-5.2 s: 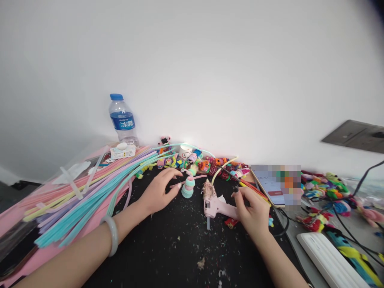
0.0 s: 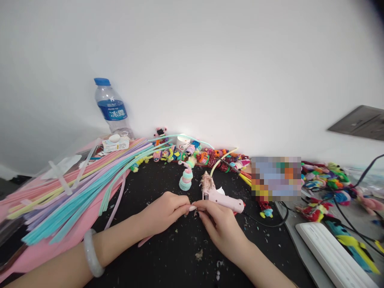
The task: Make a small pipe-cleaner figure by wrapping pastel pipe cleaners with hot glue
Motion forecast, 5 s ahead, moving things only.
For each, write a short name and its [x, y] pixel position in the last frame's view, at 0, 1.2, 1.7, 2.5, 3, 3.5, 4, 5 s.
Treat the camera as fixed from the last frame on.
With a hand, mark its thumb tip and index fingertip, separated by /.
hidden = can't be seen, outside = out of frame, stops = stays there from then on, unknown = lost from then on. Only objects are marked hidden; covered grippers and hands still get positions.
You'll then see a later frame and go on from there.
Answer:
pink pipe cleaner: [148, 238] [145, 239] [147, 238] [195, 211] [196, 210] [191, 199] [175, 224] [165, 229]
left hand: [192, 205]/[186, 216] [193, 207]/[189, 221] [191, 205]/[185, 217] [192, 210]/[185, 221] [193, 212]/[183, 223] [189, 199]/[184, 210] [188, 199]/[191, 190] [192, 202]/[182, 217]
right hand: [201, 212]/[192, 209] [204, 212]/[194, 213] [203, 210]/[193, 208] [204, 216]/[199, 221] [206, 213]/[200, 218] [208, 202]/[202, 199] [203, 207]/[204, 217] [198, 209]/[203, 225]

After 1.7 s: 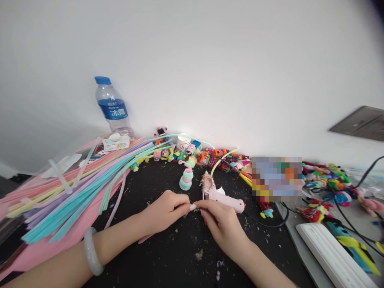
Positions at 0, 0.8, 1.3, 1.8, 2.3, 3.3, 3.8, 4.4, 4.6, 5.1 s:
pink pipe cleaner: [147, 238] [195, 211] [196, 210] [191, 198] [175, 223] [165, 228] [158, 240] [194, 205] [194, 207] [151, 240]
left hand: [191, 205]/[185, 217] [192, 210]/[185, 221] [193, 212]/[184, 223] [189, 199]/[185, 210] [189, 199]/[192, 190] [192, 202]/[182, 217] [197, 226]/[180, 233] [195, 209]/[193, 207] [194, 208]/[194, 210] [193, 209]/[191, 214]
right hand: [203, 210]/[194, 208] [204, 215]/[199, 221] [206, 212]/[200, 218] [209, 202]/[202, 199] [203, 207]/[205, 217] [199, 209]/[203, 225] [200, 209]/[195, 210] [205, 205]/[198, 211] [203, 208]/[195, 211] [202, 209]/[194, 210]

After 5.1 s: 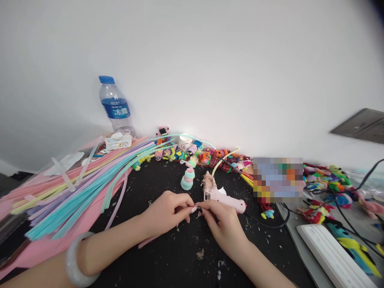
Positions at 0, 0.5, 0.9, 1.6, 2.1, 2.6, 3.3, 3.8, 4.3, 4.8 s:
pink pipe cleaner: [153, 238] [170, 242] [177, 238] [150, 248] [147, 248] [152, 245] [202, 214] [201, 216] [202, 214] [156, 246]
left hand: [195, 208]/[193, 213] [193, 208]/[191, 219] [194, 206]/[194, 215] [198, 214]/[197, 226] [197, 215]/[197, 228] [198, 217]/[198, 225] [203, 217]/[197, 226] [202, 218]/[196, 229] [202, 217]/[196, 227] [202, 221]/[196, 231]
right hand: [204, 209]/[195, 209] [202, 210]/[196, 214] [204, 207]/[197, 206] [203, 208]/[205, 226] [201, 212]/[200, 228] [203, 213]/[207, 229] [207, 207]/[210, 224] [207, 209]/[214, 224] stops

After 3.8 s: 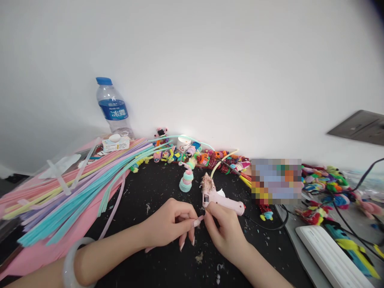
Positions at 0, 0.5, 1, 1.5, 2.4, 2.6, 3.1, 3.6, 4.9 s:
pink pipe cleaner: [200, 219] [200, 217] [154, 251] [201, 222] [149, 252] [154, 254] [151, 256] [158, 253] [147, 252]
left hand: [201, 221]/[195, 232] [200, 220]/[195, 230] [200, 224]/[194, 234] [199, 224]/[196, 237] [199, 226]/[192, 238] [198, 223]/[193, 234] [199, 226]/[194, 238] [199, 226]/[192, 236] [194, 210]/[194, 219]
right hand: [206, 212]/[213, 227] [205, 209]/[212, 226] [206, 211]/[212, 229] [205, 211]/[208, 232] [199, 214]/[207, 232] [204, 212]/[207, 231] [206, 211]/[207, 229] [204, 212]/[209, 227] [205, 213]/[201, 220]

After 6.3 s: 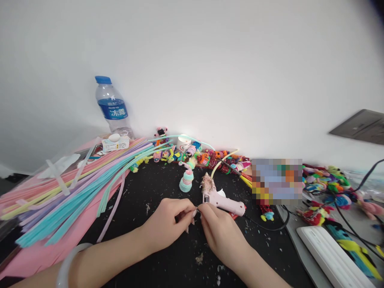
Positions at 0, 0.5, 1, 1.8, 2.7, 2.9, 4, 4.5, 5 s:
pink pipe cleaner: [196, 210] [198, 219] [196, 223] [198, 219] [154, 250] [156, 248] [152, 253] [164, 250] [168, 247]
left hand: [193, 212]/[193, 223] [197, 217]/[195, 232] [196, 222]/[193, 235] [202, 221]/[195, 230] [201, 220]/[194, 230] [200, 219]/[193, 228] [199, 223]/[191, 234] [202, 225]/[197, 233] [203, 224]/[195, 232]
right hand: [204, 215]/[199, 223] [203, 213]/[205, 226] [199, 216]/[202, 229] [203, 213]/[209, 227] [204, 213]/[207, 227] [207, 209]/[211, 225] [198, 215]/[207, 234] [201, 211]/[210, 232] [201, 214]/[210, 231]

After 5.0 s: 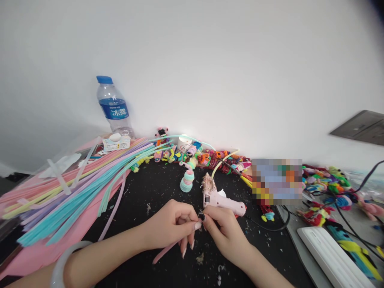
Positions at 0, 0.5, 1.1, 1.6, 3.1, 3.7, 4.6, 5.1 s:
pink pipe cleaner: [169, 247] [173, 244] [169, 250] [167, 249] [193, 203] [194, 202] [200, 207] [203, 206]
left hand: [204, 224]/[195, 232] [202, 224]/[194, 233] [200, 227]/[193, 237] [201, 226]/[195, 233] [194, 195]/[188, 200] [188, 190]/[183, 201] [191, 195]/[187, 208] [192, 196]/[187, 210]
right hand: [202, 214]/[211, 231] [207, 209]/[208, 230] [200, 216]/[209, 236] [202, 212]/[209, 231] [201, 214]/[203, 227] [205, 205]/[205, 218] [210, 203]/[210, 213] [210, 204]/[211, 214]

